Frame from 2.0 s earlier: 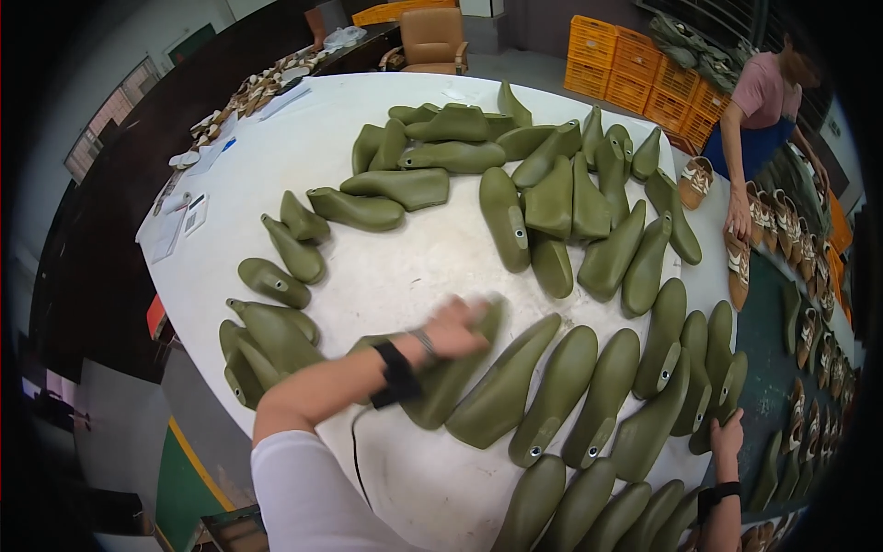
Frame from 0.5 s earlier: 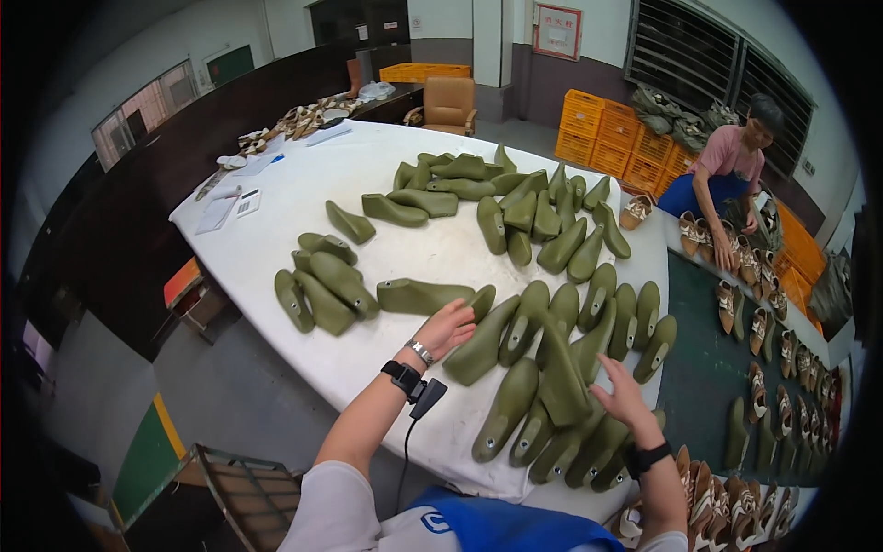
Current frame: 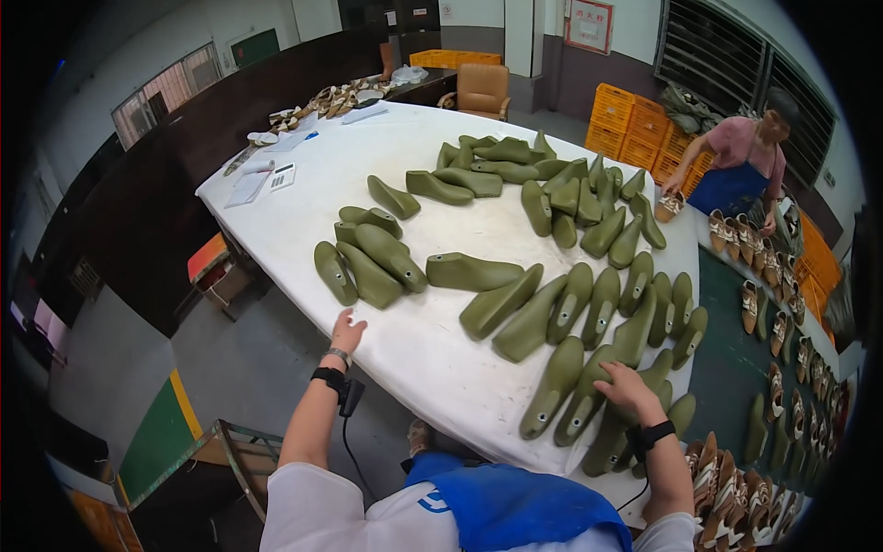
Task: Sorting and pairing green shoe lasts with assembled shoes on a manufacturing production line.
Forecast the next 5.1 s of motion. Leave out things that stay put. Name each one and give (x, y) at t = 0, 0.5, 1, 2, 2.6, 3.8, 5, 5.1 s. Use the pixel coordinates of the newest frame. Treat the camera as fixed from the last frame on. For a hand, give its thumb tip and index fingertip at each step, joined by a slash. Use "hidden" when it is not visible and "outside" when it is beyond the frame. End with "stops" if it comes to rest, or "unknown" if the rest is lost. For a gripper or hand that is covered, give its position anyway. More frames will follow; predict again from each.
green shoe last: (335, 272) (341, 274) (357, 264) hidden hidden hidden hidden hidden
green shoe last: (390, 257) (391, 256) (454, 306) (662, 387) (662, 387) hidden hidden hidden
green shoe last: (367, 276) (367, 276) (367, 276) (373, 296) (425, 248) hidden (540, 341) (540, 341)
green shoe last: (349, 233) (349, 233) (349, 233) (364, 235) (464, 189) hidden hidden hidden
green shoe last: (370, 221) (370, 221) (370, 221) (370, 221) (370, 221) (374, 230) (446, 275) (447, 277)
green shoe last: (393, 197) (393, 197) (393, 197) (393, 197) (393, 197) (388, 197) (598, 201) (604, 205)
left hand: (368, 325)/(355, 311) (360, 288)/(334, 278) (346, 288)/(353, 276) (376, 279)/(357, 277) (411, 222)/(428, 229) (374, 246)/(374, 224) (409, 289)/(424, 265) (411, 292)/(429, 269)
right hand: (597, 386)/(602, 364) (410, 294)/(420, 270) (466, 306)/(461, 313) (393, 257)/(406, 269) (492, 242)/(489, 248) (401, 223)/(407, 205) (605, 213)/(601, 221) (612, 210)/(609, 216)

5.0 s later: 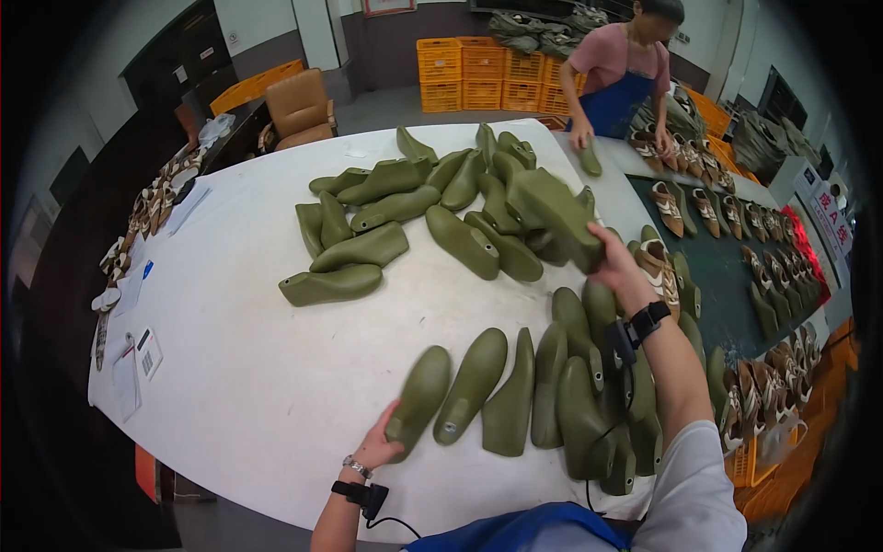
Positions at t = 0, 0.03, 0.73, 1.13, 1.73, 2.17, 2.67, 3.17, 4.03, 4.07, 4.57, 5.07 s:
green shoe last: (555, 214) (561, 213) (519, 191) (519, 191) (519, 191) (519, 191) (519, 191) (519, 191) (519, 191) (519, 191) hidden hidden
green shoe last: (331, 284) (331, 284) (331, 284) (342, 287) (334, 289) (349, 292) stops
green shoe last: (334, 219) (334, 219) (334, 219) (334, 219) (324, 230) (325, 230) (461, 280) (734, 443) (794, 410) (798, 402) (753, 303) (771, 317)
green shoe last: (310, 228) (310, 228) (310, 228) (310, 228) (310, 228) (303, 231) (260, 333) (484, 405) (724, 466) (727, 463) (764, 404) (760, 338)
left hand: (393, 446)/(384, 403) (399, 448)/(394, 404) (310, 314)/(290, 288) (320, 306)/(302, 293) (326, 300)/(313, 291) (307, 264)/(293, 255) (233, 359)/(249, 364) (388, 466)/(406, 448) (709, 491)/(696, 493) (713, 488)/(700, 490) (761, 435)/(751, 435) (763, 338)/(753, 346)
right hand: (578, 232)/(567, 237) (581, 222)/(571, 225) (529, 287)/(522, 273) (433, 280)/(429, 279) (335, 250)/(347, 226) (323, 247)/(337, 244) (500, 303)/(486, 309) (739, 490)/(727, 473) (804, 427)/(793, 421) (808, 416)/(797, 411) (764, 308)/(755, 307) (765, 293)/(758, 286)

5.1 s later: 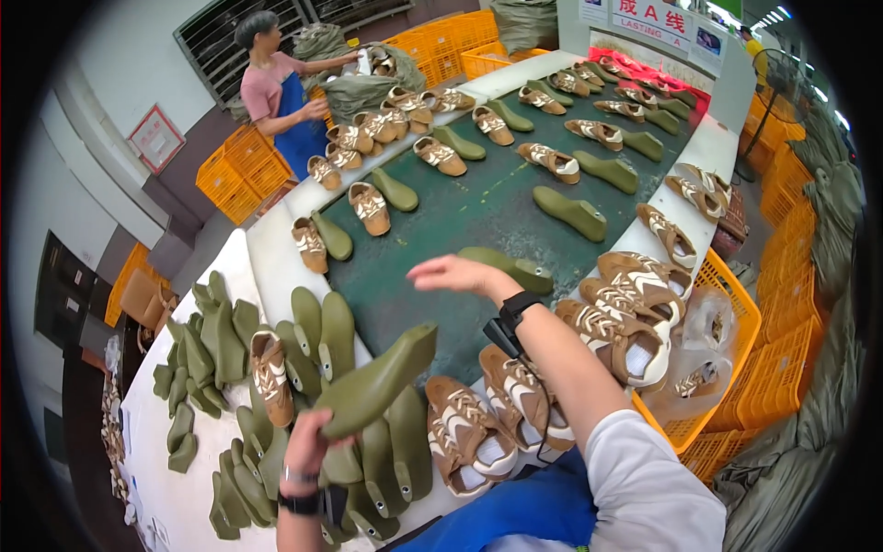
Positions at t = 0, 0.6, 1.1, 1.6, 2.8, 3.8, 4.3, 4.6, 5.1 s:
green shoe last: (375, 384) (416, 321) (425, 341) (425, 341) (442, 324) (435, 327) (446, 326) stops
brown and white sneaker: (466, 425) (466, 425) (469, 421) (460, 422) (428, 244) stops
brown and white sneaker: (614, 338) (614, 338) (615, 339) (616, 339) (536, 191) stops
brown and white sneaker: hidden hidden hidden hidden (259, 238) (259, 238) (239, 372) (236, 366) (240, 379)
left hand: (324, 410)/(346, 410) (375, 421)/(373, 403) (478, 479)/(474, 444) (505, 473)/(514, 453) (437, 324)/(434, 300) (368, 498)/(347, 478) (276, 387)/(252, 387) (269, 388)/(260, 394) (259, 385)/(255, 394)
right hand: (431, 271)/(428, 262) (442, 345)/(445, 341) (446, 339)/(450, 326) (658, 387)/(661, 354) (585, 233)/(569, 223) (450, 329)/(435, 312) (554, 402)/(536, 373) (572, 442)/(563, 421) (565, 469)/(557, 447)

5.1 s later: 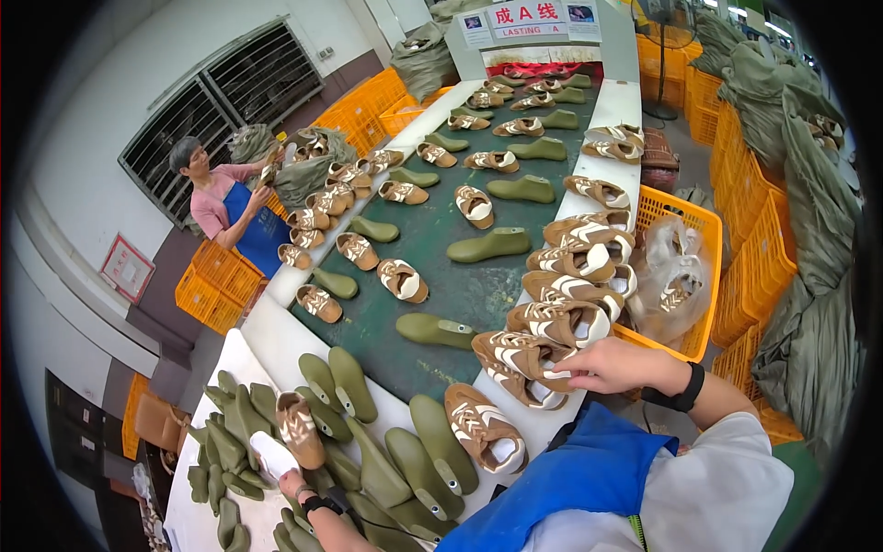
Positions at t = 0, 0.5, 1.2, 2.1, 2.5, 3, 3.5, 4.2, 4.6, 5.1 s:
brown and white sneaker: (299, 428) (293, 418) (287, 409) (399, 435) (355, 338) (377, 329) (380, 323) stops
brown and white sneaker: (273, 457) (268, 434) (266, 417) (454, 469) (357, 465) (388, 461) (434, 439) (480, 410) (477, 409) (482, 395)
left hand: (293, 459)/(292, 471) (327, 434)/(303, 448) (295, 433)/(288, 435) (378, 509)/(370, 493) (355, 505)/(348, 500) (376, 507)/(372, 498) (370, 494)/(369, 485) (454, 473)/(425, 468) outside outside
right hand: (575, 386)/(558, 371) (566, 414)/(550, 401) (551, 420)/(535, 408) (484, 410)/(477, 426) (386, 344)/(387, 336) (409, 334)/(395, 333) (424, 399)/(437, 409) (503, 450)/(505, 433) (493, 453)/(502, 435) (492, 453)/(498, 435)

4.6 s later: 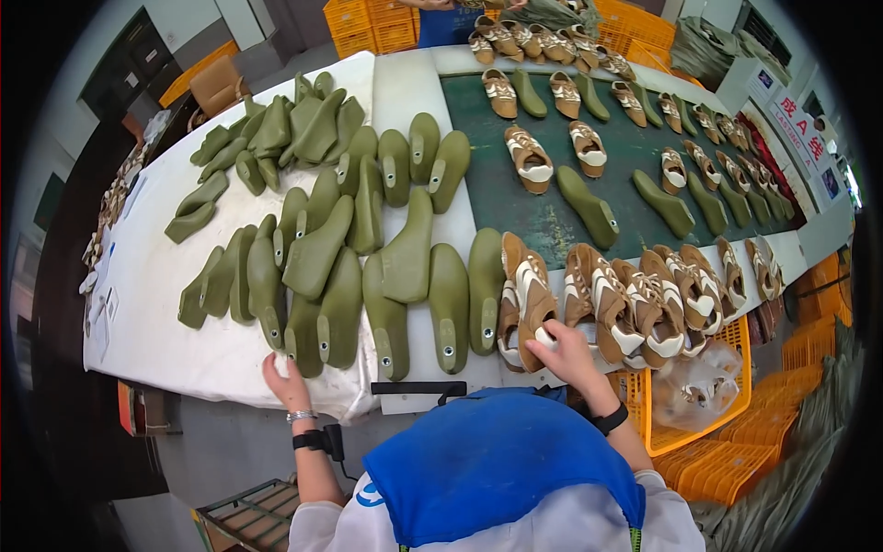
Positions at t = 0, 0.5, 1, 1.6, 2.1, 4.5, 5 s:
green shoe last: (448, 170) (448, 170) (448, 170) (453, 158) (498, 195) (521, 190) (521, 190)
brown and white sneaker: (530, 297) (544, 291) (558, 311) (567, 318) (574, 324) (568, 238) (487, 159)
left hand: (289, 362)/(273, 355) (281, 367)/(264, 377) (279, 365)/(265, 376) (282, 374)/(266, 385) (284, 370)/(268, 382) (306, 327)/(288, 330) (283, 377)/(266, 388)
right hand: (530, 344)/(547, 339) (528, 343)/(548, 335) (562, 332)/(564, 317) (442, 187)/(444, 178) (510, 231)/(508, 220) (595, 293)/(595, 276) (492, 174)/(489, 166)

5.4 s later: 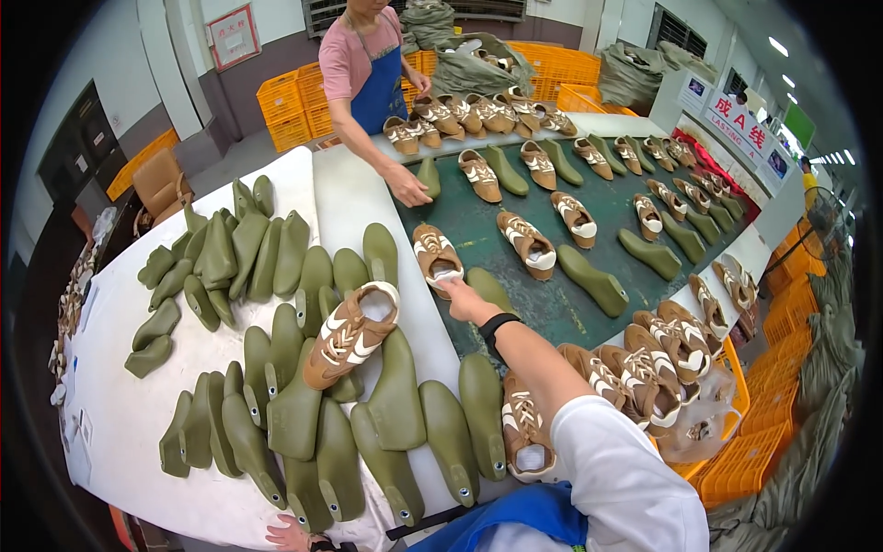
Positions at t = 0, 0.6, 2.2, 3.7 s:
brown and white sneaker: (437, 258) (457, 278) stops
right hand: (456, 301)/(440, 281) (532, 473)/(506, 459) (614, 436)/(622, 419) (595, 428)/(607, 409)

